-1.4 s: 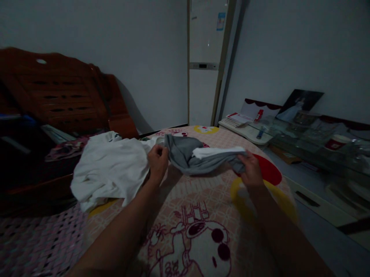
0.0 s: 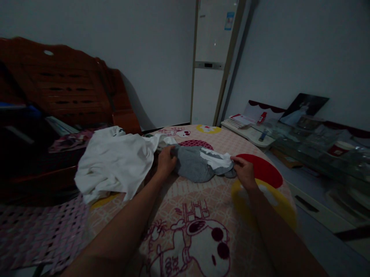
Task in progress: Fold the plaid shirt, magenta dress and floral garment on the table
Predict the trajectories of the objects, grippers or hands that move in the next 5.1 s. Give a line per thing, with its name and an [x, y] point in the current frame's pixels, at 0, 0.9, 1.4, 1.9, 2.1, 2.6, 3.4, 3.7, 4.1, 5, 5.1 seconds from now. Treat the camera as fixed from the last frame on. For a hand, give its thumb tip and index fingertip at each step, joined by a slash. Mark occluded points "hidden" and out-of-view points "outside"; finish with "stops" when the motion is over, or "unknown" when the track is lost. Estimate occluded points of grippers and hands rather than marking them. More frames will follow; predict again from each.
gray top with white sleeves: [201, 163] [199, 164] [203, 166] [205, 166] stops
left hand: [173, 157]/[176, 147] [177, 162]/[178, 158] [164, 164]/[168, 158] [199, 165]/[200, 164] [206, 169]/[202, 171] [200, 170]/[205, 162] [203, 168]/[207, 168] [202, 166]/[205, 167] [201, 165]/[206, 162] [207, 170]/[204, 175] [207, 170]/[203, 175]
right hand: [234, 165]/[230, 158] [221, 174]/[218, 163] [242, 158]/[241, 158] unknown

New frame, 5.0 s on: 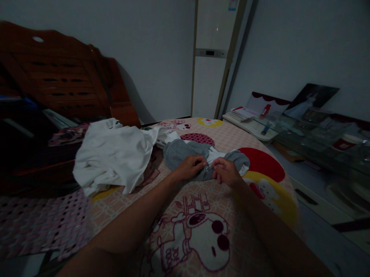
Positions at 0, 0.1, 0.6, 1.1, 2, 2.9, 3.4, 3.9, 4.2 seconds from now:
left hand: [207, 164]/[204, 169] [207, 163]/[203, 169] [207, 166]/[204, 171] [207, 166]/[202, 171] [207, 163]/[202, 169] [209, 172]/[210, 162] [208, 168]/[207, 164] [179, 151]/[179, 144] [176, 152]/[174, 149]
right hand: [213, 168]/[211, 167] [214, 169]/[212, 168] [212, 171]/[210, 169] [203, 174]/[207, 174] [205, 171]/[207, 175] [214, 161]/[215, 168] [219, 158]/[219, 162] [224, 155]/[224, 161] [221, 157]/[222, 162]

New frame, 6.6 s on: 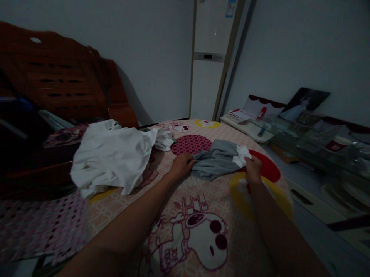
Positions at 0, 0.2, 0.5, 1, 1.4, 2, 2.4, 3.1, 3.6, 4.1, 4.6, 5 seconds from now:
gray top with white sleeves: [217, 161] [214, 162] [209, 171] [225, 177] [222, 176] [214, 176] [212, 176] [209, 185] [204, 183] [207, 181] [205, 157] [204, 158]
left hand: [195, 160]/[193, 162] [196, 163]/[193, 155] [206, 178]/[196, 180] [193, 180]/[187, 182] [208, 167]/[210, 159] [185, 151]/[184, 156] [198, 160]/[198, 154] [192, 167]/[192, 164] [173, 148]/[172, 144] [170, 148]/[165, 150] [181, 133]/[176, 122] [178, 159]/[176, 158]

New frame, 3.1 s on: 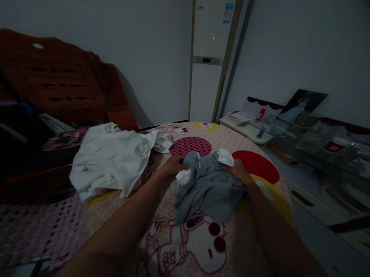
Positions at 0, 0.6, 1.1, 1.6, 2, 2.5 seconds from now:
gray top with white sleeves: [208, 187] [203, 185] [206, 183] [204, 159] stops
left hand: [191, 169]/[191, 166] [172, 151]/[171, 146] [169, 150]/[164, 153] [179, 136]/[175, 125] [177, 161]/[175, 160] [177, 157]/[175, 158]
right hand: [223, 168]/[225, 166] [231, 161]/[231, 158] [232, 166]/[230, 158] [232, 141]/[234, 137] [231, 162]/[233, 167] [235, 159]/[233, 159]

